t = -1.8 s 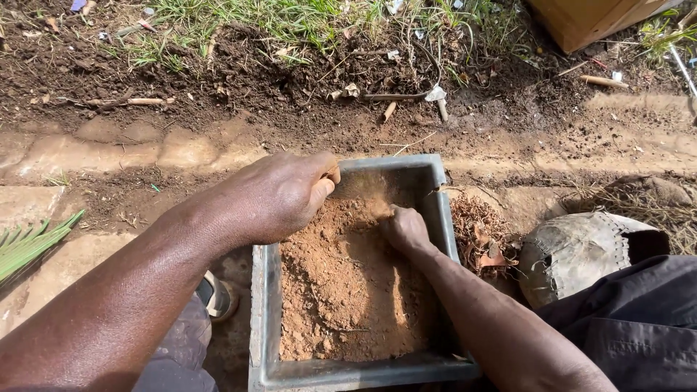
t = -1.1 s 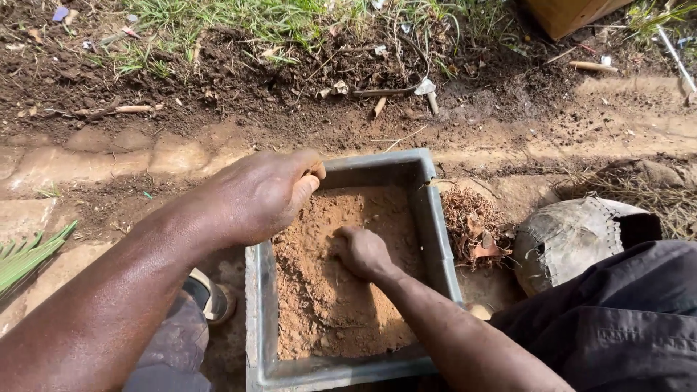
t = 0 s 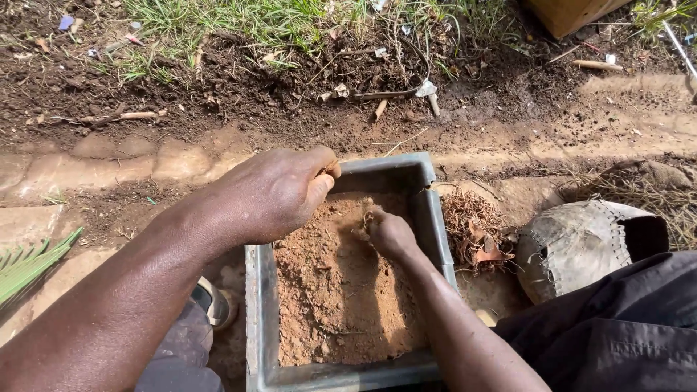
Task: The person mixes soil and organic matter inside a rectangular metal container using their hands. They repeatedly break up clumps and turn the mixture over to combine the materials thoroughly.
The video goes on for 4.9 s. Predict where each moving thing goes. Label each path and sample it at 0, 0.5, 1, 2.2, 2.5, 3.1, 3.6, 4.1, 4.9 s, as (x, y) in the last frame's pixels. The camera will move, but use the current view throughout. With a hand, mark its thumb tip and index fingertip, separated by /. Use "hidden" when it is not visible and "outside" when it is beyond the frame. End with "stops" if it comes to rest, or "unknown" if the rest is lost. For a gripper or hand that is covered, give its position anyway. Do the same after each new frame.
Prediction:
reddish-brown soil mixture: (340, 283) (345, 287) (370, 311) (370, 311) (370, 311) (357, 287) (352, 279) (365, 290) (355, 290)
small bunch of dry roots and twigs: hidden hidden (340, 214) (456, 181) hidden hidden hidden hidden hidden
left hand: (324, 172)/(331, 175) (313, 181)/(327, 174) (332, 203)/(336, 194) (359, 203)/(346, 186) (338, 245)/(340, 233) (306, 320)/(318, 331) (299, 280)/(292, 302) (345, 256)/(323, 256) (328, 318)/(312, 339)
right hand: (367, 226)/(365, 214) (328, 244)/(328, 248) (328, 223)/(327, 234) (450, 189)/(450, 181) (481, 211)/(488, 197) (380, 272)/(392, 291) (375, 264)/(375, 288) (375, 245)/(378, 244) (376, 300)/(401, 311)

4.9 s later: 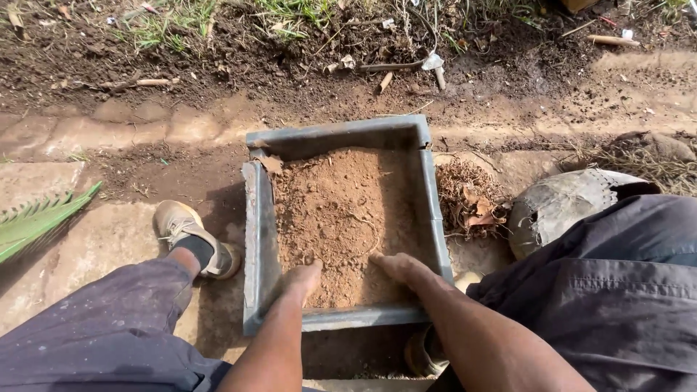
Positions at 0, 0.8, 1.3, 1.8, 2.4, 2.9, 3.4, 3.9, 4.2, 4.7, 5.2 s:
reddish-brown soil mixture: (338, 226) (340, 224) (343, 227) (347, 226) (356, 227) (365, 228) (365, 217) (357, 210) (357, 219) (368, 223) (350, 215)
left hand: (318, 264)/(304, 286) (328, 234)/(323, 231) (337, 231)/(315, 237) (327, 247)/(326, 240) (369, 235)/(354, 215) (356, 211)/(357, 223) (345, 216)/(346, 214) (354, 229)/(353, 215) (346, 225)/(347, 226) (334, 221)/(337, 210) (310, 219)/(313, 214)
right hand: (365, 254)/(391, 269) (371, 216)/(375, 218) (370, 216)/(375, 217) (364, 218)/(375, 214) (378, 213)/(369, 234) (362, 207)/(359, 232) (369, 220)/(362, 234) (353, 223)/(349, 221) (349, 221)/(347, 238) (363, 217)/(357, 222) (361, 174)/(356, 164)

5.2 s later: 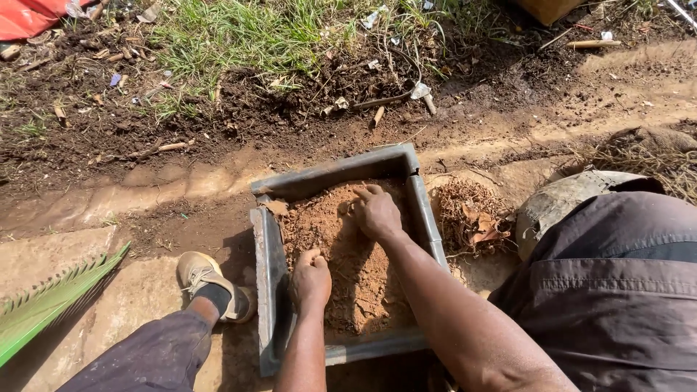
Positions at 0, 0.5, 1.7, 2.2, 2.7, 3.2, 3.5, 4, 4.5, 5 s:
left hand: (318, 257)/(322, 252) (311, 254)/(318, 248) (311, 270)/(307, 250) (317, 276)/(316, 269) (329, 303)/(322, 315) (331, 252)/(315, 248) (314, 271)/(310, 266) (321, 293)/(314, 285) (299, 250)/(302, 246) (311, 286)/(311, 275)
right hand: (361, 208)/(356, 199) (375, 197)/(376, 207) (341, 235)/(337, 228) (382, 241)/(397, 255) (354, 279)/(367, 296) (366, 239)/(360, 221) (391, 262)/(391, 259) (372, 285)/(374, 287) (381, 266)/(381, 266) (401, 300)/(401, 297)

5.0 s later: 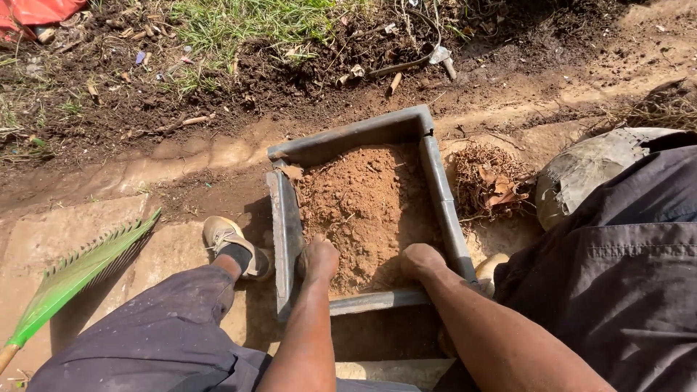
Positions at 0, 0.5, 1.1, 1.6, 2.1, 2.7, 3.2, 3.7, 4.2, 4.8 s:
small tuft of dry roots: hidden hidden hidden hidden hidden hidden hidden (359, 249) (410, 188) hidden
left hand: (325, 246)/(326, 237) (339, 277)/(339, 277) (333, 255)/(335, 255) (332, 251)/(335, 244) (323, 256)/(324, 254) (330, 266)/(325, 267) (354, 279)/(349, 271) (355, 225)/(345, 247) (387, 199)/(397, 186) (325, 255)/(324, 255)
right hand: (415, 264)/(415, 261) (403, 270)/(409, 271) (398, 242)/(402, 256) (381, 258)/(383, 265) (375, 278)/(369, 277) (369, 278)/(358, 276) (363, 271)/(357, 270) (349, 237)/(342, 246) (416, 187)/(409, 172) (407, 175)/(410, 180)

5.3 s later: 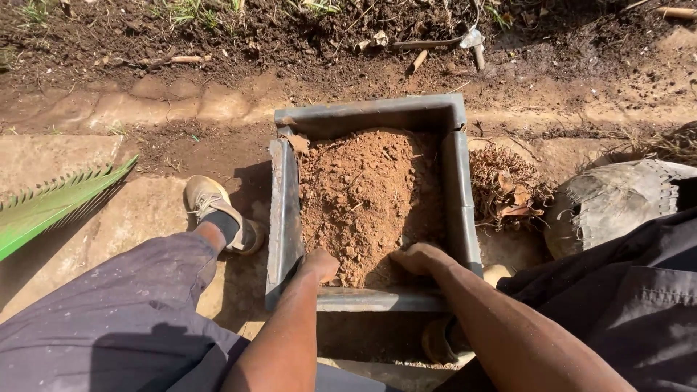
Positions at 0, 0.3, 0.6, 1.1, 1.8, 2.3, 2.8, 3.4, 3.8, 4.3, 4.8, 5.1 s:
left hand: (332, 265)/(330, 268) (354, 257)/(345, 258) (354, 233)/(340, 239) (350, 216)/(344, 200) (327, 243)/(323, 235) (335, 238)/(330, 240) (330, 187)/(326, 192) (324, 164)/(308, 178) (330, 186)/(314, 187) (340, 193)/(330, 185) (349, 186)/(335, 159) (365, 204)/(348, 182)
right hand: (391, 252)/(412, 261) (381, 242)/(392, 255) (380, 215)/(381, 233) (399, 217)/(403, 201) (354, 260)/(352, 243) (375, 235)/(375, 237) (376, 208)/(379, 201) (406, 178)/(405, 210) (373, 196)/(380, 210) (399, 195)/(407, 188) (376, 185)/(391, 170) (379, 200)/(381, 198)

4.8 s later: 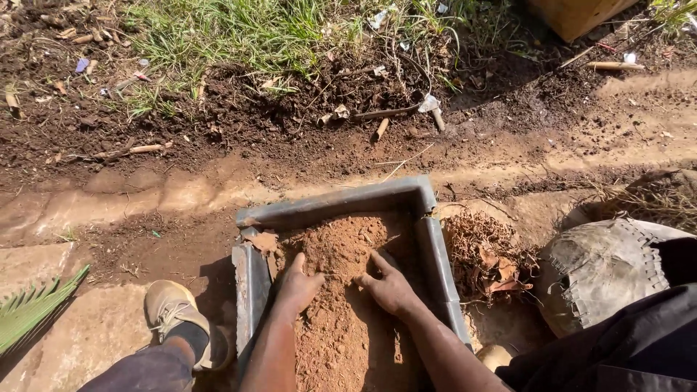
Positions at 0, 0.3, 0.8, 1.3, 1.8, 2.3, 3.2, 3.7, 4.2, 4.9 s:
reddish-brown soil mixture: (342, 299) (349, 301) (350, 314) (351, 314) (352, 316) (357, 309) (354, 310) (354, 310) (354, 310) (346, 290)
dusty dry leaf clump: hidden hidden hidden hidden hidden hidden (358, 260) (422, 231) (490, 258) (490, 258)
left hand: (326, 281)/(308, 250) (346, 300)/(325, 274) (336, 304)/(321, 287) (328, 298)/(324, 273) (343, 290)/(341, 265) (332, 276)/(325, 257) (360, 267)/(358, 262) (332, 277)/(323, 269) (323, 260)/(320, 258) (302, 243)/(289, 247)
right hand: (354, 277)/(369, 252) (360, 291)/(362, 287) (371, 284)/(371, 274) (378, 272)/(378, 257) (353, 274)/(351, 272) (404, 261)/(402, 258) (362, 253)/(353, 255) (432, 233)/(429, 225) (426, 226)/(421, 216) (384, 221)/(392, 246)

